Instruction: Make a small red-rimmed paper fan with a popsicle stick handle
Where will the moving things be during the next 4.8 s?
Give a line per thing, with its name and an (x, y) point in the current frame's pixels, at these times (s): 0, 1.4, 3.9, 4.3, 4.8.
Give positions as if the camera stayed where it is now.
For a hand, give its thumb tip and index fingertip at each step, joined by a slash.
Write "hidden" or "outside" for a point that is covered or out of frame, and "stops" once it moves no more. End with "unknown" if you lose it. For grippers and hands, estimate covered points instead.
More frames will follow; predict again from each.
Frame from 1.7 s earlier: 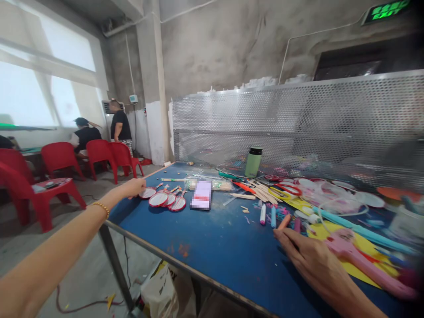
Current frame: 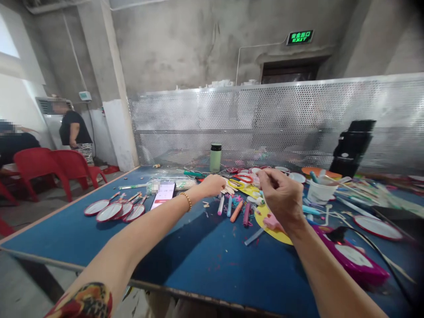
red-rimmed white paper disc: hidden hidden hidden (233, 174) (213, 190)
left hand: (221, 187)/(222, 191) (238, 178)/(237, 181) (253, 162)/(250, 161) (234, 167)/(239, 166) (214, 196)/(218, 183)
right hand: (260, 172)/(257, 179) (287, 163)/(279, 165) (290, 174)/(285, 173) (253, 180)/(251, 188) (236, 190)/(241, 190)

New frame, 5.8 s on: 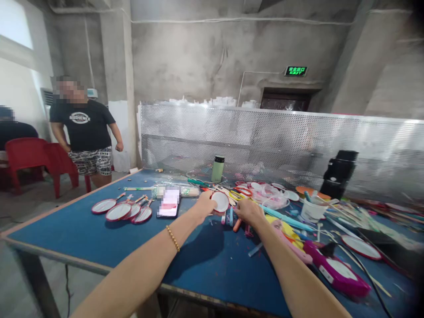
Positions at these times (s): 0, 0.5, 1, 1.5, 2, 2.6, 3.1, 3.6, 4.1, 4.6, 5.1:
red-rimmed white paper disc: (220, 201) (219, 203) (220, 204) (229, 213) (228, 217) (226, 220) (228, 204) (231, 226) (222, 207) (215, 195) (212, 196)
left hand: (217, 208)/(223, 198) (218, 209)/(222, 199) (218, 210)/(223, 201) (228, 213)/(233, 206) (226, 213)/(228, 208) (225, 215)/(226, 207) (230, 200)/(227, 193) (234, 224)/(232, 221) (225, 204)/(225, 203) (212, 193)/(213, 192) (208, 193)/(210, 193)
right hand: (234, 209)/(239, 208) (236, 209)/(240, 208) (235, 204)/(238, 206) (230, 200)/(230, 203) (227, 202)/(228, 204) (227, 195)/(232, 203) (226, 201)/(225, 199) (224, 203)/(228, 205) (225, 200)/(228, 202) (216, 200)/(216, 205) (213, 203)/(214, 207)

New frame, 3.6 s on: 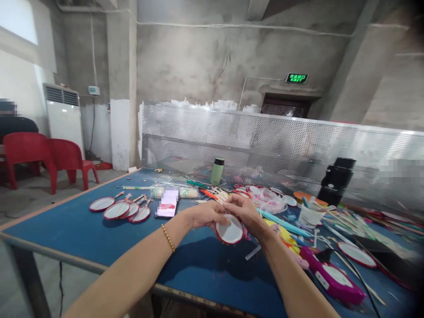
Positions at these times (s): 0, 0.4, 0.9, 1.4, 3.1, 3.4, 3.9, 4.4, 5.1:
red-rimmed white paper disc: (229, 229) (221, 209) (214, 197) (211, 198) (211, 202) (215, 207) (218, 209) (219, 209) (221, 205)
left hand: (232, 227)/(230, 224) (224, 207)/(223, 205) (211, 195)/(212, 194) (207, 195)/(209, 194) (209, 200)/(212, 198) (214, 202)/(217, 203) (214, 204)/(213, 208) (213, 206)/(214, 206) (216, 197)/(221, 195)
right hand: (223, 205)/(227, 208) (224, 203)/(227, 205) (215, 202)/(215, 207) (212, 205)/(213, 209) (217, 200)/(220, 207) (213, 205)/(215, 208) (216, 207)/(216, 207) (218, 207)/(217, 206) unknown

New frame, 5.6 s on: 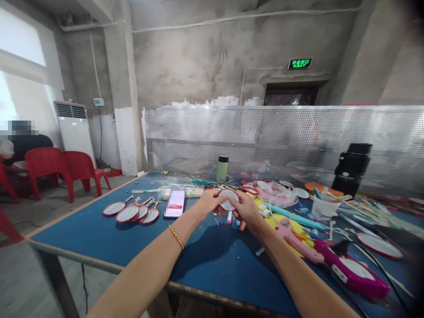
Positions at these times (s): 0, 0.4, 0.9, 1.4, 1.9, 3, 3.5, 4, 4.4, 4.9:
left hand: (228, 197)/(228, 201) (228, 200)/(228, 200) (232, 209)/(230, 206) (237, 208)/(232, 209) (237, 209)/(232, 212) (222, 192)/(225, 196) (220, 192)/(221, 197) (221, 192)/(224, 197) (221, 199)/(222, 202) (220, 201)/(220, 204)

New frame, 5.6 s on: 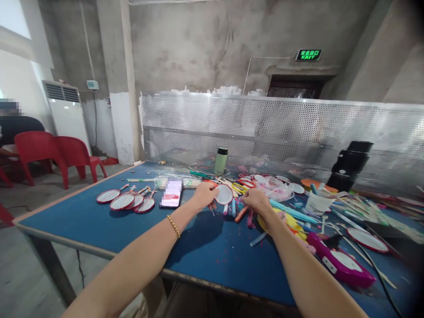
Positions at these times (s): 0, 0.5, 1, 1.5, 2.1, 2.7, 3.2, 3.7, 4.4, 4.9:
red-rimmed white paper disc: (223, 194) (224, 195) (224, 195) (224, 198) (224, 200) (228, 209) (228, 208) (226, 207) (227, 208) (223, 206)
left hand: (219, 192)/(218, 196) (219, 192)/(217, 196) (219, 192)/(218, 196) (219, 196)/(220, 198) (219, 196)/(221, 198) (223, 207)/(231, 202) (222, 206)/(233, 201) (222, 204)/(230, 199) (229, 200)/(230, 201) (222, 198)/(226, 197)
right hand: (240, 197)/(244, 197) (237, 193)/(241, 194) (238, 194)/(237, 193) (242, 198)/(238, 198) (241, 193)/(240, 194) (232, 195)/(231, 193) (229, 195)/(229, 195) (230, 195)/(227, 194) (228, 195)/(226, 194) (227, 191)/(226, 191)

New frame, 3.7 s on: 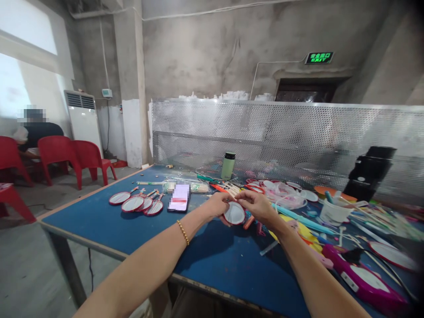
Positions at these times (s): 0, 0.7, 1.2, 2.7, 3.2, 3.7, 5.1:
red-rimmed white paper disc: (234, 213) (235, 214) (230, 212) (223, 194) (226, 197) (229, 205) (228, 198)
left hand: (229, 210)/(238, 205) (237, 206)/(238, 207) (230, 203)/(233, 203) (219, 188)/(222, 186) (224, 191)/(228, 189) (229, 197)/(237, 199) (224, 194)/(232, 193)
right hand: (238, 201)/(235, 200) (236, 201)/(234, 200) (236, 197)/(234, 197) (228, 209)/(225, 210) (224, 205)/(225, 210) (228, 202)/(233, 209) (232, 197)/(232, 203)

